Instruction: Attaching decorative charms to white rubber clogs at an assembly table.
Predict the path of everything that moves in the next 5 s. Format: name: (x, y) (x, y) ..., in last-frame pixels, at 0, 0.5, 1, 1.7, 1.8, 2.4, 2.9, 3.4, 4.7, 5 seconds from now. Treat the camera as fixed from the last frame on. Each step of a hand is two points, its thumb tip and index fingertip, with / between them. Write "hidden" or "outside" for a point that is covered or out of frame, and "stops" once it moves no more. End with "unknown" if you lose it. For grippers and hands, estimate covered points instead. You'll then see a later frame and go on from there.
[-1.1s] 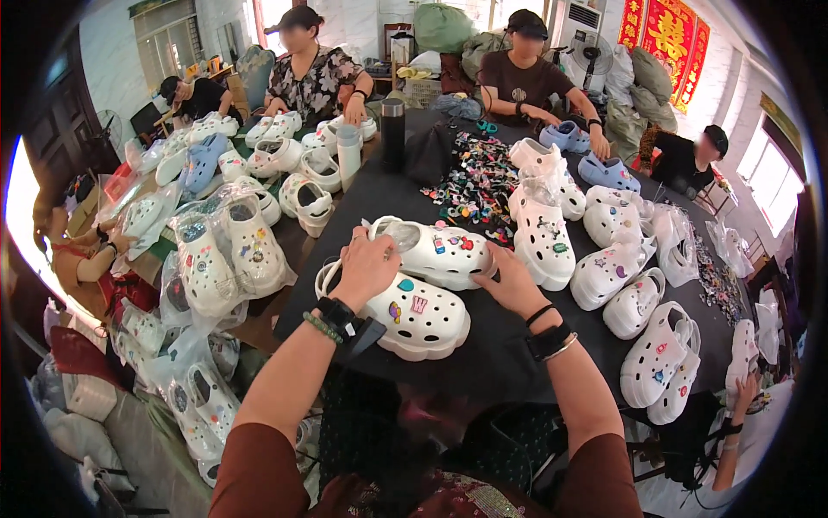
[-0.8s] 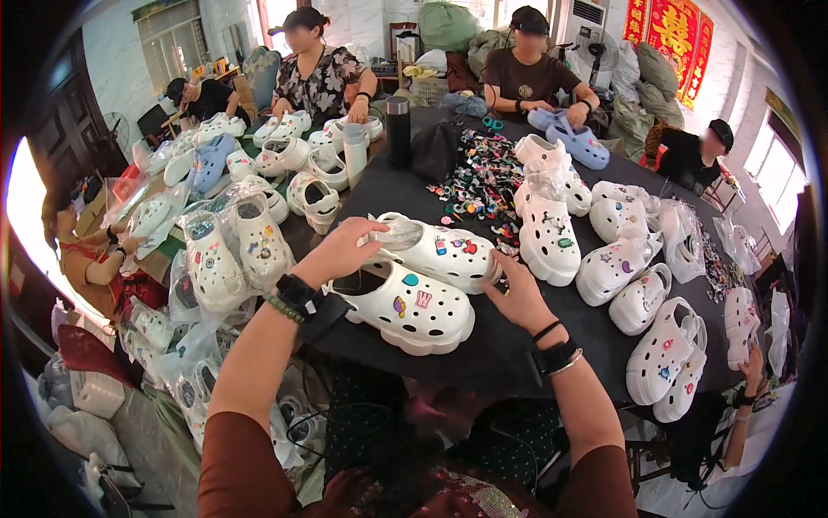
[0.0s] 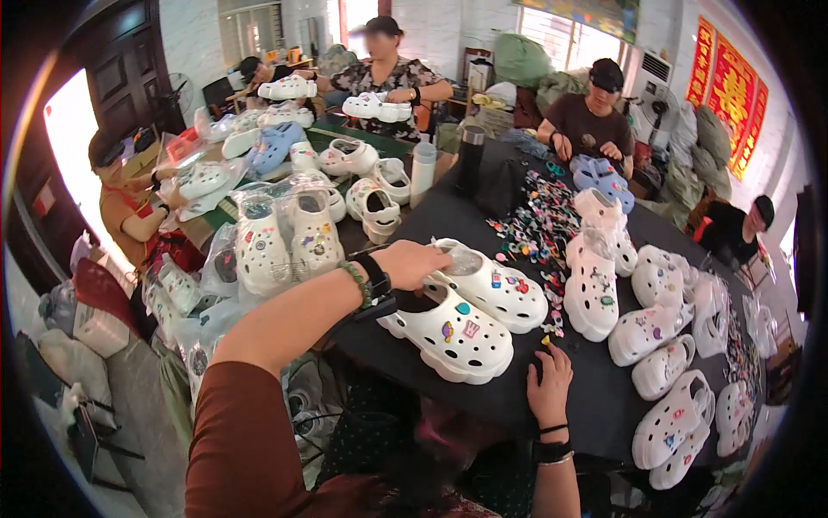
pair of white clogs with planet and crown charms: (463, 311) (441, 290) (353, 134) (332, 159) (318, 172) stops
pair of white clogs with strawberry and cartoon charms: (288, 243) (288, 243) (288, 243) (288, 243) (288, 243) (301, 249) (428, 275) (460, 346) stops
clear plastic bag: (287, 236) (287, 236) (287, 236) (287, 236) (287, 236) (298, 241) (417, 265) (452, 340) (450, 332) (454, 339)
left hand: (421, 285)/(445, 269) (403, 271)/(409, 261) (326, 142)/(315, 138) (309, 169)/(305, 170) (306, 167)/(297, 167) (308, 187)/(298, 183) (412, 170)/(405, 180) (411, 299)/(404, 285) (363, 285)/(372, 277) (393, 313)/(411, 287)
right hand: (533, 370)/(541, 355) (535, 373)/(542, 358) (542, 380)/(544, 364) (544, 371)/(545, 357) (544, 370)/(545, 356) (541, 376)/(543, 362) (540, 371)/(544, 358) (539, 366)/(544, 358) (532, 375)/(529, 383) (535, 369)/(528, 385)

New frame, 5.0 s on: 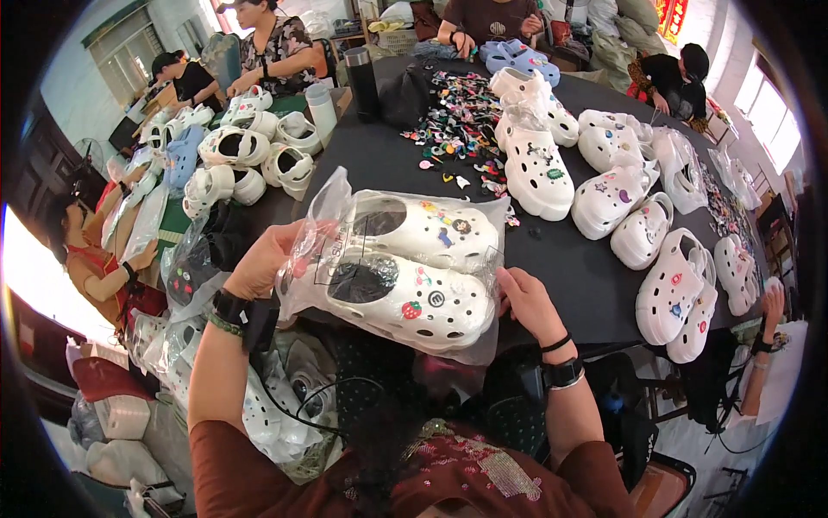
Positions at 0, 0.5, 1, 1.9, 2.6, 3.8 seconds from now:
pair of white clogs with strawberry and cartoon charms: (414, 271) (413, 270) (415, 272) (428, 268) (416, 265) (359, 250)
clear plastic bag: (399, 267) (400, 266) (407, 269) (423, 267) (430, 262) (521, 233)
left hand: (317, 265)/(334, 231) (333, 269)/(343, 222) (368, 272)/(374, 211) (377, 258)/(377, 243) (350, 286)/(351, 273) (290, 275)/(304, 254)
right hand: (500, 270)/(500, 289) (494, 272)/(493, 287) (494, 280)/(497, 283) (491, 276)/(495, 281) (563, 241)/(538, 233) (626, 276)/(621, 267)

